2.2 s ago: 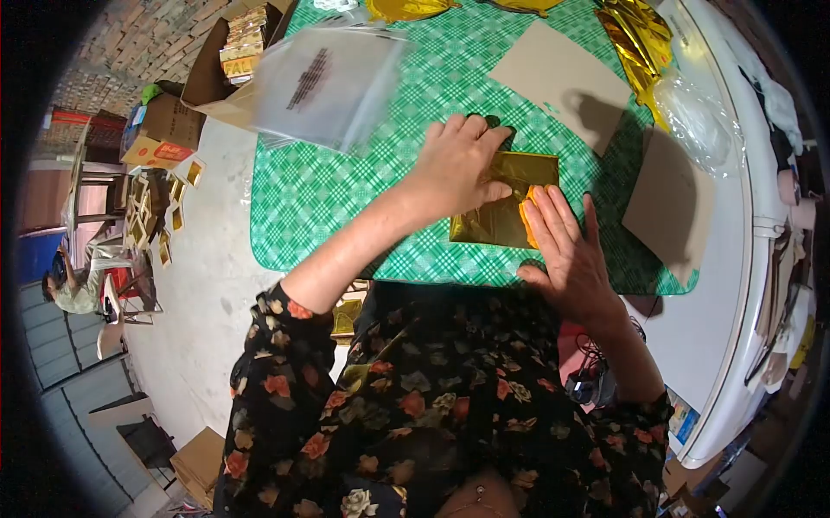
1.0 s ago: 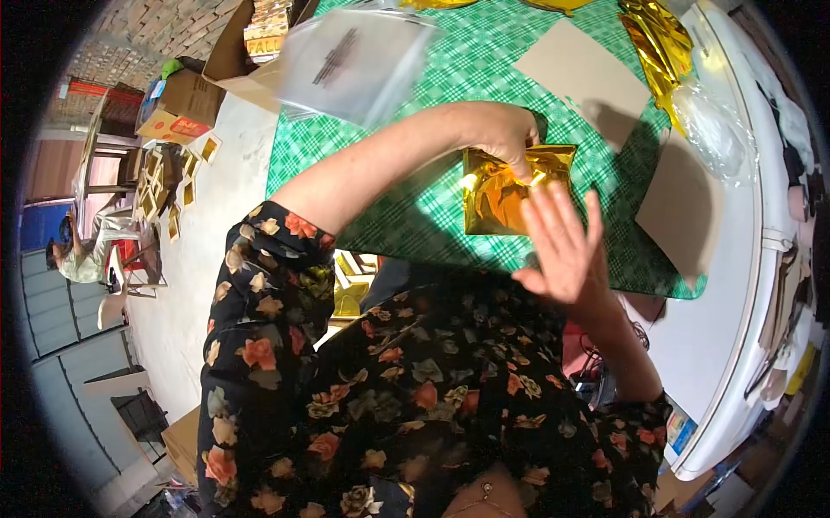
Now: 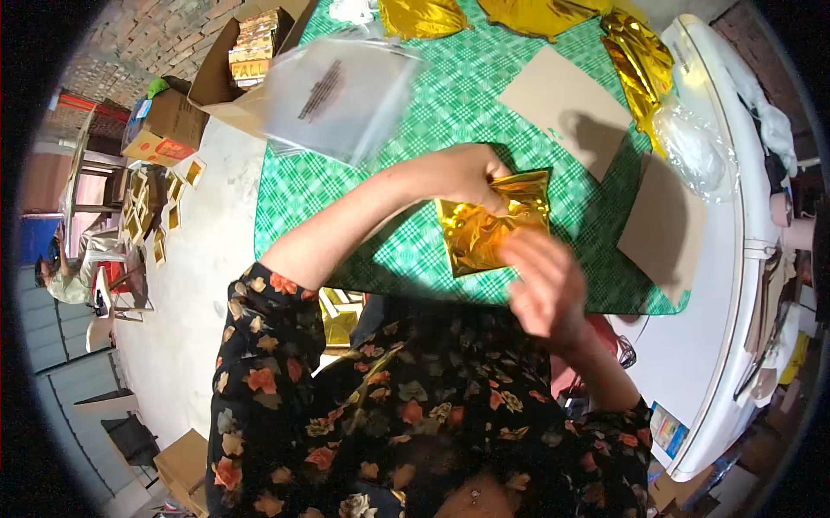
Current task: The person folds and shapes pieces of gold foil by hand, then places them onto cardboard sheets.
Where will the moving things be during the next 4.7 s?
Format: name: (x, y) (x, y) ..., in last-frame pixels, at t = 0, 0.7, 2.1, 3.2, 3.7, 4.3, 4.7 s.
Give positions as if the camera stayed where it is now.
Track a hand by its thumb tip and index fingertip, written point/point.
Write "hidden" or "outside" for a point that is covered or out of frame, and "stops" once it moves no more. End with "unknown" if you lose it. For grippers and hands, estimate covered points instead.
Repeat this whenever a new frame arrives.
folded gold foil piece: (495, 223) (371, 221) (354, 219) (350, 207) (461, 118) (527, 196) (517, 202)
beige cardboard sheet: (567, 109) (535, 194) (529, 171) (529, 171) (527, 195) (504, 201) (503, 213)
small white ribbon coil: hidden hidden hidden (548, 137) (532, 173) hidden hidden
left hand: (501, 215)/(502, 197) (352, 219)/(359, 206) (332, 226)/(342, 209) (331, 204)/(340, 186) (440, 129)/(425, 118) (512, 226)/(516, 219) (508, 230)/(515, 221)
right hand: (510, 280)/(507, 250) (500, 245)/(519, 187) (429, 14)/(427, 10) (563, 148)/(562, 130) (559, 241)/(584, 207) (542, 255)/(572, 241) (548, 230)/(550, 211)

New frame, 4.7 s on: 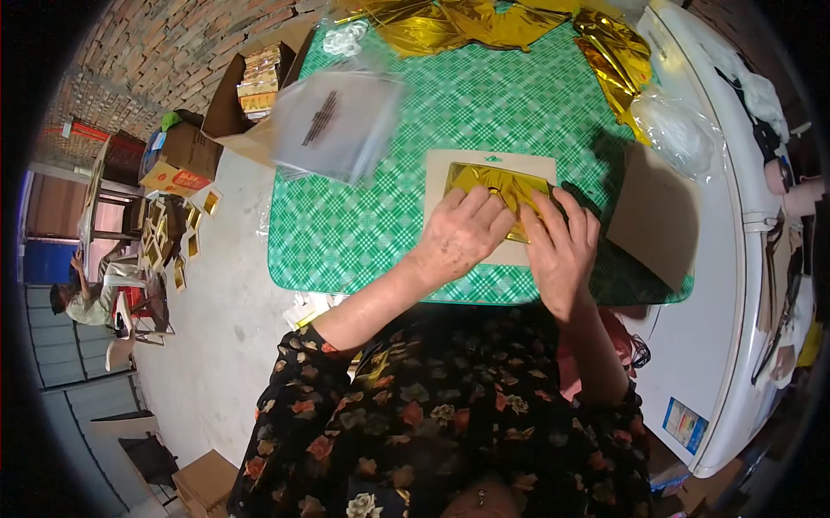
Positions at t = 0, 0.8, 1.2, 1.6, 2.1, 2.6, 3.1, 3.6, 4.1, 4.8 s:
folded gold foil piece: (498, 202) (493, 208) (496, 212) (494, 211) (497, 210) (483, 212) (481, 212) (481, 216) (497, 214) hidden
left hand: (493, 230)/(497, 220) (503, 219)/(498, 171) (507, 227)/(500, 175) (501, 225)/(497, 177) (497, 223)/(493, 170) (414, 147)/(403, 106) (441, 185)/(442, 149) (483, 216)/(478, 168) (480, 218)/(479, 170) unknown
right hand: (530, 226)/(528, 206) (523, 235)/(519, 216) (529, 241)/(523, 213) (480, 229)/(494, 169) (484, 226)/(508, 171) (493, 220)/(503, 172) (493, 220)/(496, 174) (491, 222)/(489, 178) (529, 236)/(550, 183) (527, 286)/(564, 240)

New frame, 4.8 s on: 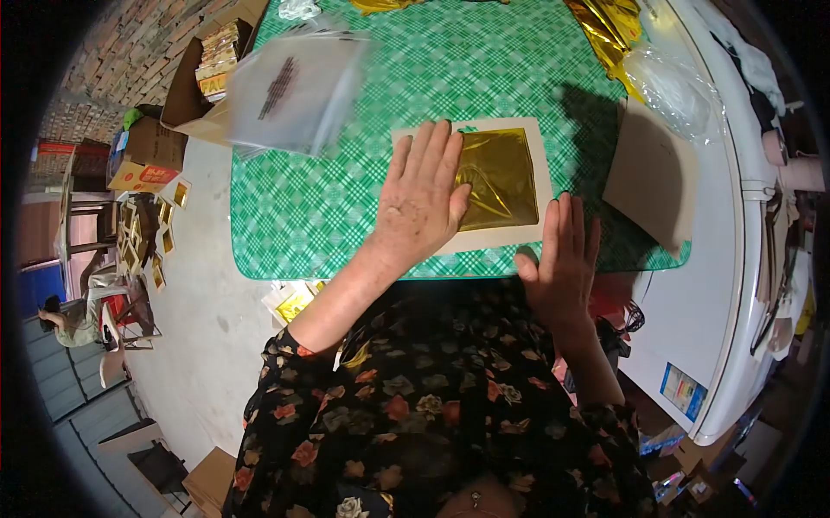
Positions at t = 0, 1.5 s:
right hand: (517, 255)/(557, 203) (491, 297)/(463, 301)

